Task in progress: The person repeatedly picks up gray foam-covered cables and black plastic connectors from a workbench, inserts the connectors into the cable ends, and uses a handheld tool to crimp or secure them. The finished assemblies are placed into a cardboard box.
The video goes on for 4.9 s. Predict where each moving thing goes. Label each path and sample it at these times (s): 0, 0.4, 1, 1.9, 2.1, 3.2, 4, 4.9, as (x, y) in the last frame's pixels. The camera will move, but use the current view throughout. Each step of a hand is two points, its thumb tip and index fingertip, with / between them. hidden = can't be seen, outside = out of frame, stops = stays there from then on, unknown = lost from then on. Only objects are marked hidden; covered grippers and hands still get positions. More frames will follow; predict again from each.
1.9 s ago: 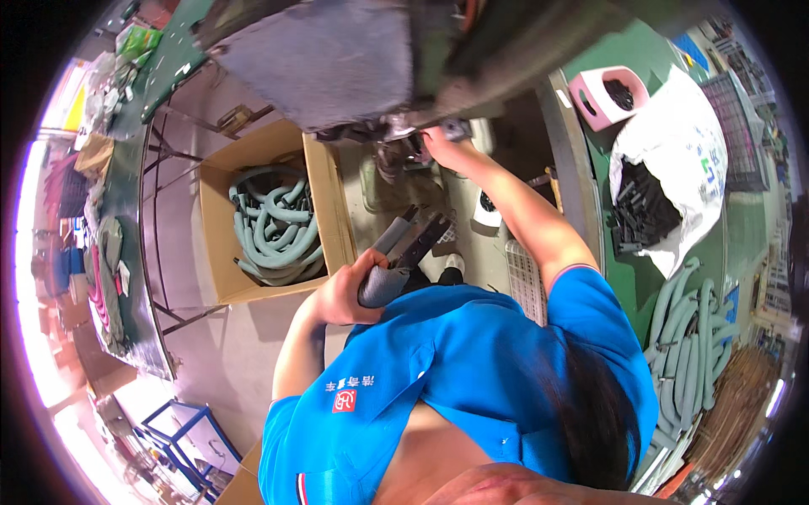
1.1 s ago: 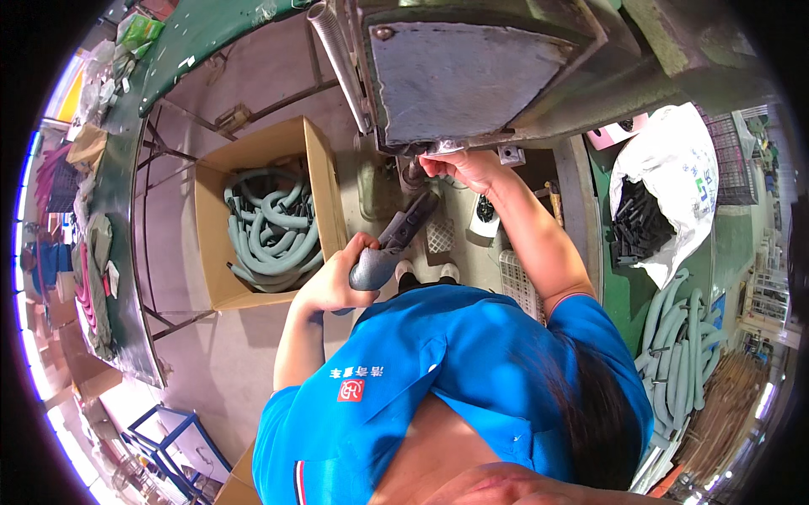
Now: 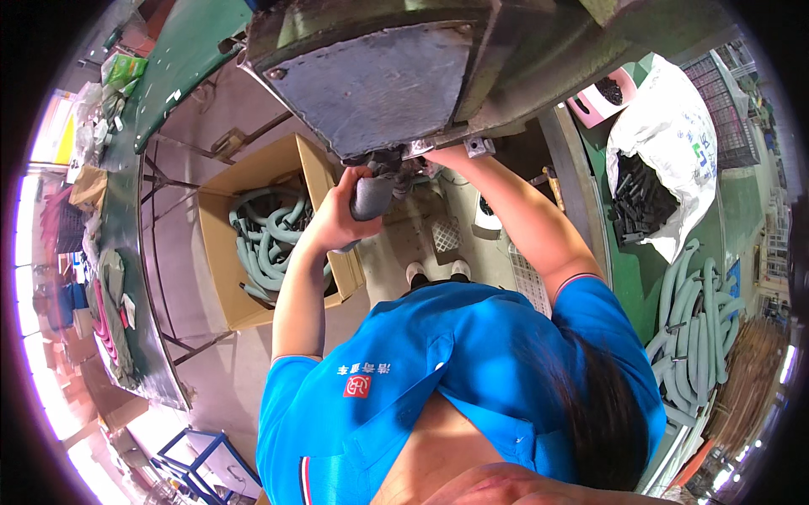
gray foam-covered curved bar: (368, 205) (371, 219) (353, 219) (349, 231) (348, 277) hidden hidden hidden
gray foam-covered curved bar: hidden hidden hidden hidden hidden hidden (632, 373) (472, 307)
left hand: (377, 217)/(372, 174) (385, 226)/(385, 190) (375, 217)/(382, 170) (359, 251)/(366, 198) (354, 283)/(349, 264) (373, 262)/(374, 246) (467, 277)/(474, 262) (489, 334)/(483, 292)
right hand: (400, 125)/(403, 113) (399, 126)/(406, 129) (410, 127)/(408, 122) (410, 151)/(418, 178) (392, 234)/(417, 262) (567, 294)/(569, 293) (653, 345)/(653, 356) (625, 232)/(630, 230)

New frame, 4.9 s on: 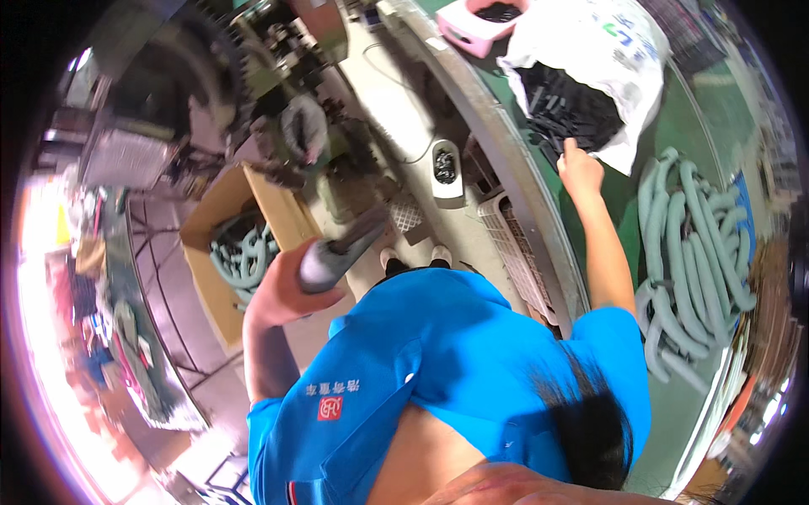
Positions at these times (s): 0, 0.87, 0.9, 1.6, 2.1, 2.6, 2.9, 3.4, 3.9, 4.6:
gray foam-covered curved bar: (316, 270) (344, 298) (346, 300) (306, 285) (275, 292) (273, 285) (273, 286) (269, 273) (267, 259) (250, 192)
black plastic connector: hidden (418, 246) (412, 254) (329, 252) (291, 251) (287, 244) (283, 244) (279, 227) (279, 211) (263, 163)
left hand: (340, 295)/(332, 254) (356, 314)/(353, 282) (356, 317)/(354, 286) (314, 300)/(308, 274) (284, 302)/(278, 285) (282, 295)/(275, 277) (283, 296)/(274, 279) (281, 283)/(272, 269) (278, 268)/(270, 251) (259, 204)/(252, 179)
right hand: (561, 153)/(567, 149) (434, 223)/(427, 226) (428, 230)/(423, 233) (329, 234)/(336, 237) (322, 121)/(327, 113) (318, 117)/(325, 108) (319, 116)/(325, 106) (263, 154)/(268, 159) (273, 141)/(281, 149) (250, 130)/(255, 125)

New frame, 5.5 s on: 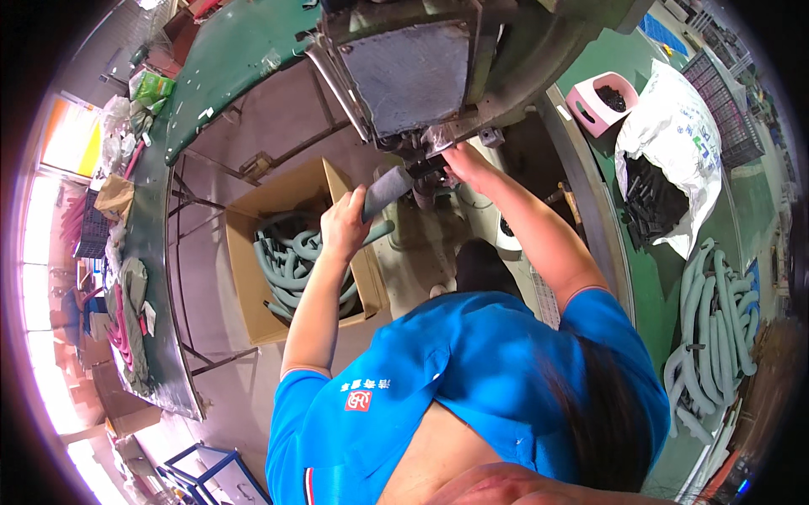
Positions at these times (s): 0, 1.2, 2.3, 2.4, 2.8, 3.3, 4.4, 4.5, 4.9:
gray foam-covered curved bar: (373, 202) (392, 274) (575, 254) (582, 262) (546, 293) (540, 270) (479, 303) (471, 309) (414, 305)
black plastic connector: hidden hidden hidden hidden hidden hidden (571, 271) (555, 285) (475, 240)
left hand: (368, 215)/(365, 189) (457, 291)/(467, 278) (630, 275)/(614, 171) (622, 286)/(628, 191) (592, 298)/(604, 247) (551, 264)/(552, 233) (531, 336)/(544, 306) (525, 339)/(537, 310) (457, 291)/(466, 262)
right hand: (437, 146)/(439, 156) (491, 272)/(510, 301) (514, 323)/(506, 298) (519, 324)/(510, 292) (502, 327)/(494, 301) (620, 239)/(630, 235) (572, 276)/(556, 276) (556, 286)/(546, 287) (468, 204)/(491, 222)

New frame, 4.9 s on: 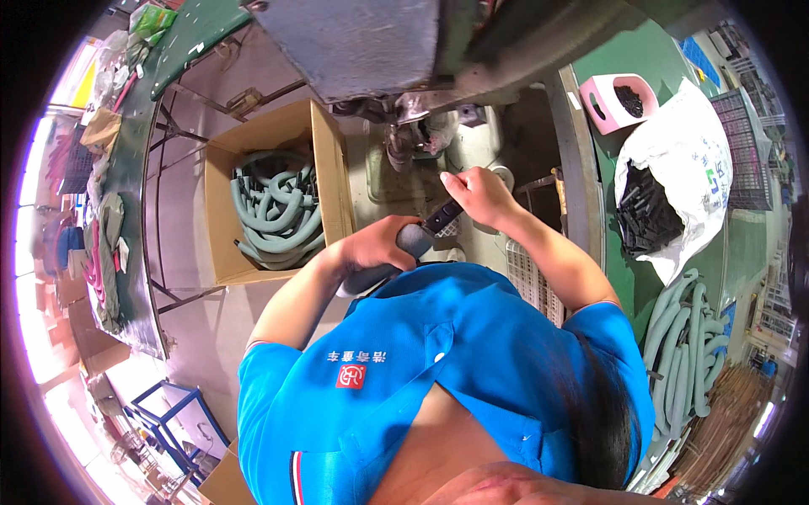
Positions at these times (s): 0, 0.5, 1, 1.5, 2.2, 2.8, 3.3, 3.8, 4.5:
gray foam-covered curved bar: (367, 275) (345, 251) (337, 262) (348, 269) (357, 294) (359, 294) (360, 298) (352, 288) (349, 197)
black plastic connector: (444, 216) (409, 190) (392, 194) (404, 204) (395, 228) (399, 228) (401, 230) (392, 215) (403, 136)
left hand: (413, 268)/(429, 238) (379, 251)/(392, 221) (368, 257)/(380, 228) (379, 269)/(392, 238) (381, 294)/(389, 262) (385, 296)/(393, 259) (386, 296)/(394, 259) (381, 286)/(390, 243) (386, 186)/(397, 155)
right hand: (441, 176)/(464, 199) (421, 118)/(427, 110) (429, 111)/(432, 105) (434, 121)/(428, 117) (425, 101)/(429, 90) (419, 119)/(425, 105) (435, 98)/(440, 88) (400, 120)/(402, 123) (410, 96)/(411, 88)

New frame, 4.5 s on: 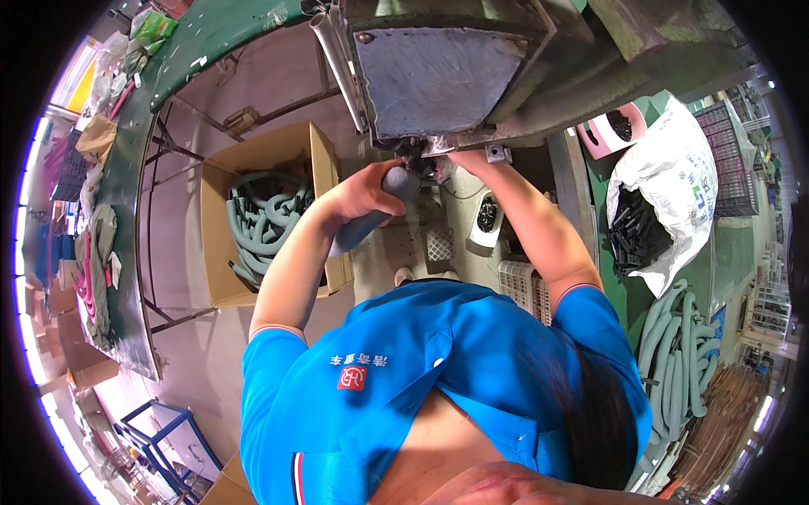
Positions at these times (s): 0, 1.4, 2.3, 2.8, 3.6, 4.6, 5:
gray foam-covered curved bar: (364, 222) (360, 226) (349, 186) (293, 225) hidden hidden hidden
gray foam-covered curved bar: hidden hidden hidden hidden hidden (650, 357) (528, 331)
black plastic connector: (418, 164) (416, 164) (422, 160) (371, 189) hidden hidden hidden
left hand: (403, 213)/(412, 182) (395, 213)/(410, 182) (367, 193)/(367, 160) (304, 229)/(304, 209) (390, 269)/(392, 254) (588, 321)/(593, 280) (510, 353)/(520, 305)
right hand: (426, 126)/(426, 118) (424, 117)/(419, 127) (439, 132)/(441, 130) (425, 182)/(429, 204) (590, 312)/(592, 314) (648, 388)/(663, 379) (606, 262)/(613, 254)

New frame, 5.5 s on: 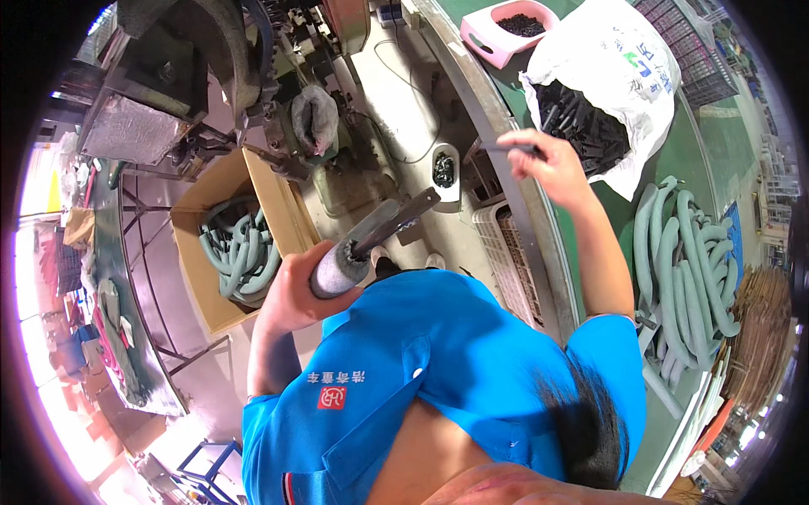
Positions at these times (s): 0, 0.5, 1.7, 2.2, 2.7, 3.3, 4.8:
gray foam-covered curved bar: (334, 274) (313, 278) (255, 287) (270, 273) (262, 262) (264, 273) (265, 229)
black plastic connector: (518, 149) (440, 205) (300, 263) (289, 236) (278, 220) (277, 231) (282, 188)
left hand: (358, 294)/(346, 263) (335, 296)/(326, 268) (298, 284)/(293, 272) (278, 279)/(268, 268) (273, 264)/(265, 254) (275, 275)/(266, 267) (274, 234)/(266, 219)
right hand: (510, 155)/(505, 153) (470, 193)/(442, 182) (300, 247)/(302, 254) (329, 121)/(335, 115) (303, 137)/(304, 134) (334, 144)/(334, 138) (278, 143)/(293, 164)

